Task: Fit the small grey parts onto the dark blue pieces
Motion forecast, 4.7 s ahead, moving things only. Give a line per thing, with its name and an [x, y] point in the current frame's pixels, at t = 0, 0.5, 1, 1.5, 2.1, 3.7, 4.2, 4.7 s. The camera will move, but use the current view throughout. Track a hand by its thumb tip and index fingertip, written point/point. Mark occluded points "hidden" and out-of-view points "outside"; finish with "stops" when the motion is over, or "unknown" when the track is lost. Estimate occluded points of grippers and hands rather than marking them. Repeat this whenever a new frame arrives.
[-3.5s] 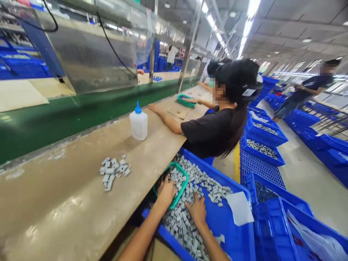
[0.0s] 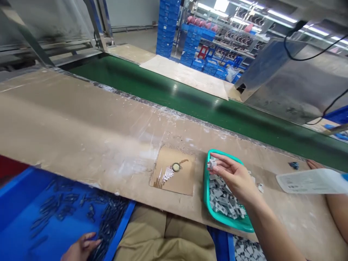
small grey part: [212, 164] [179, 167] [176, 166] [174, 167] [179, 163] [232, 119] stops
small grey part: hidden hidden hidden hidden hidden hidden [222, 165] [192, 163]
dark blue piece: hidden hidden [93, 228] [140, 208] [162, 192] hidden hidden hidden
left hand: [97, 238]/[96, 238] [96, 250]/[98, 241] [96, 230]/[97, 225] [137, 212]/[141, 204] [165, 193]/[163, 189] unknown
right hand: [214, 166]/[209, 156] [182, 169]/[180, 164] [182, 168]/[179, 162] [179, 168]/[179, 164] [184, 166]/[185, 158] [225, 143]/[223, 141] [221, 167]/[218, 166] [196, 167]/[192, 161]

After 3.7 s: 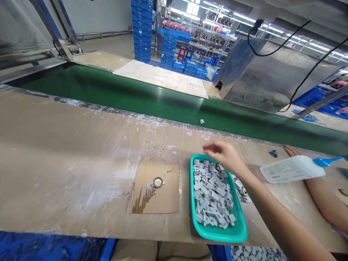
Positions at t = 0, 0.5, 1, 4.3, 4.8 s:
small grey part: hidden [205, 175] [167, 183] [206, 140] [206, 140]
small grey part: hidden hidden hidden [200, 169] [159, 187]
right hand: [206, 149]/[204, 147] [205, 176]/[202, 175] [176, 184]/[172, 177] [203, 168]/[198, 164] [161, 189]/[158, 186]

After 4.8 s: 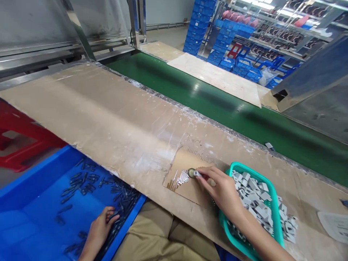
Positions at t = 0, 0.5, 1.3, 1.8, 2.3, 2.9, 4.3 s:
small grey part: [197, 174] [193, 172] [192, 174] [192, 174] [201, 176] [198, 173] [197, 183]
dark blue piece: hidden hidden [131, 218] [165, 210] [188, 189] [181, 188] [186, 191]
left hand: [116, 213]/[116, 211] [115, 216]/[118, 215] [130, 212]/[133, 208] [163, 209]/[163, 198] [188, 189]/[188, 185] [184, 188]/[181, 187] [187, 190]/[186, 191]
right hand: [200, 176]/[195, 172] [199, 176]/[194, 171] [198, 176]/[193, 172] [197, 176]/[192, 172] [205, 178]/[202, 174] [204, 179]/[202, 173] [204, 188]/[202, 182]

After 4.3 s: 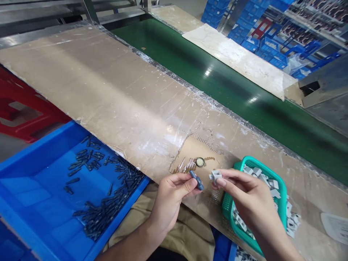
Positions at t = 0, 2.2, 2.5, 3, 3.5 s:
small grey part: [215, 175] [336, 148] stops
small grey part: hidden [246, 168] [208, 161] [204, 162] [216, 175]
dark blue piece: hidden hidden hidden [141, 196] [197, 179]
left hand: [198, 179]/[195, 180] [125, 195]/[123, 197] [115, 188]/[115, 185] [142, 197]/[144, 191] [200, 181]/[198, 176]
right hand: [217, 179]/[214, 173] [250, 171]/[246, 159] [211, 163]/[205, 158] [207, 165]/[200, 160] [219, 180]/[214, 170]

